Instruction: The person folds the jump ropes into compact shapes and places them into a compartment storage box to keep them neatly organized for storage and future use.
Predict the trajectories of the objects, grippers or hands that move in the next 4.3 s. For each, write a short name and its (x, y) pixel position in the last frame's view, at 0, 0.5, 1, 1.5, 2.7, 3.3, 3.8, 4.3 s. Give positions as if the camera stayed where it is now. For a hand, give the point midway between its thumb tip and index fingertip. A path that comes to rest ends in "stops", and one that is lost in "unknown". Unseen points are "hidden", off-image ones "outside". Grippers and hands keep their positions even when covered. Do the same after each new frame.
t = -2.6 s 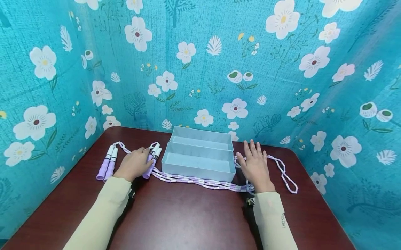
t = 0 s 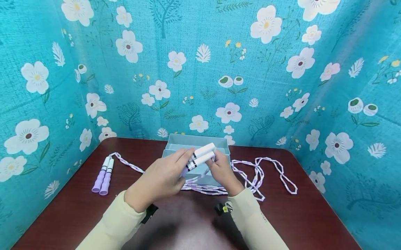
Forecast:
purple and white beaded jump rope: (197, 158) (187, 134) (166, 133) (172, 141) (192, 160) (201, 174) (203, 171) (196, 160)
left hand: (191, 162) (173, 140) (150, 129) (150, 141) (180, 156) (190, 163) (191, 157) (186, 151)
right hand: (204, 153) (211, 162) (229, 176) (247, 163) (202, 161) (206, 136) (198, 144) unknown

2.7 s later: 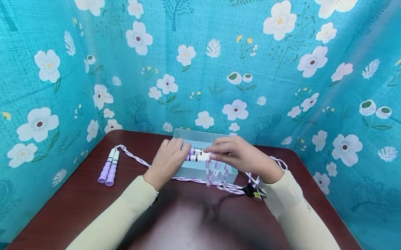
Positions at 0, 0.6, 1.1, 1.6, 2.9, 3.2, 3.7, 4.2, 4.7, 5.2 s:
purple and white beaded jump rope: (200, 156) (211, 170) (212, 167) (205, 156) (184, 140) (191, 147) (194, 154) (201, 160) (204, 162) (203, 153)
left hand: (188, 151) (198, 158) (200, 153) (195, 147) (173, 133) (179, 139) (187, 147) (189, 151) (192, 152) (191, 144)
right hand: (211, 157) (216, 133) (207, 140) unknown

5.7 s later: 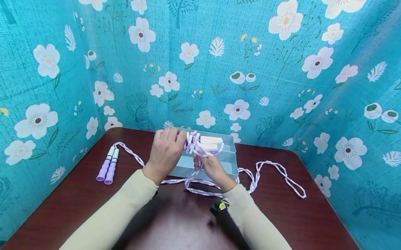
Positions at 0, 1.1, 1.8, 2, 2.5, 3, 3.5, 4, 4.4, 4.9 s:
purple and white beaded jump rope: (197, 144) (189, 135) (191, 148) (192, 151) (197, 158) (199, 160) (200, 157) (197, 149) (194, 140) (190, 138)
left hand: (186, 135) (176, 129) (181, 141) (182, 144) (185, 150) (188, 151) (188, 149) (185, 143) (180, 134) (176, 132)
right hand: (199, 157) (183, 193) (201, 170) (203, 163) (212, 140) (217, 136) (215, 142) (206, 156) (196, 161) (186, 182)

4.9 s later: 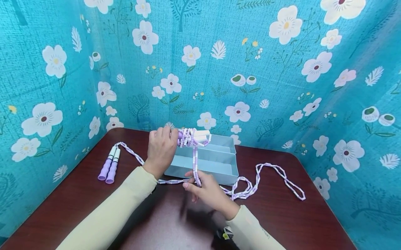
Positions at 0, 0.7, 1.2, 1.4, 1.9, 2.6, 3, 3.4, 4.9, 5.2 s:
purple and white beaded jump rope: (191, 138) (190, 139) (196, 149) (200, 155) (204, 160) (203, 156) (202, 149) (196, 142) (197, 151) (202, 158)
left hand: (177, 133) (176, 136) (182, 144) (185, 149) (192, 151) (190, 145) (189, 140) (181, 135) (182, 144) (185, 148)
right hand: (187, 181) (196, 185) (214, 158) (218, 150) (223, 142) (219, 142) (216, 153) (204, 162) (217, 159) (222, 154)

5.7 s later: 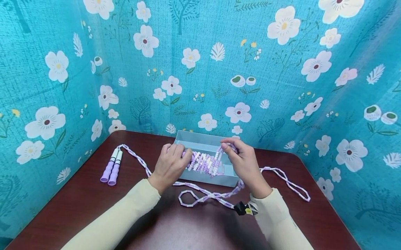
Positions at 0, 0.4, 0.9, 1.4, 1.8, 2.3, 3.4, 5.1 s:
purple and white beaded jump rope: (204, 163) (205, 162) (203, 153) (199, 145) (195, 139) (192, 141) (208, 168) (206, 154)
left hand: (189, 152) (191, 150) (188, 145) (184, 139) (179, 135) (177, 138) (195, 157) (190, 144)
right hand: (225, 144) (226, 146) (219, 151) (195, 163) (184, 174) (188, 180) (206, 162) unknown

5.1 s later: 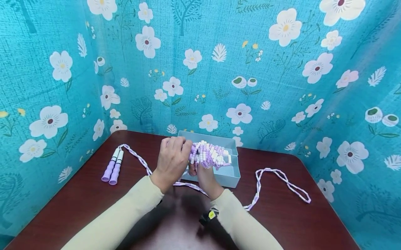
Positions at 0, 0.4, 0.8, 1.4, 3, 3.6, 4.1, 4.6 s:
purple and white beaded jump rope: (207, 155) (203, 145) (198, 142) (200, 150) (213, 184) (213, 170) (210, 161) (204, 152)
left hand: (192, 144) (186, 136) (181, 135) (183, 143) (201, 164) (199, 156) (194, 150) (187, 143)

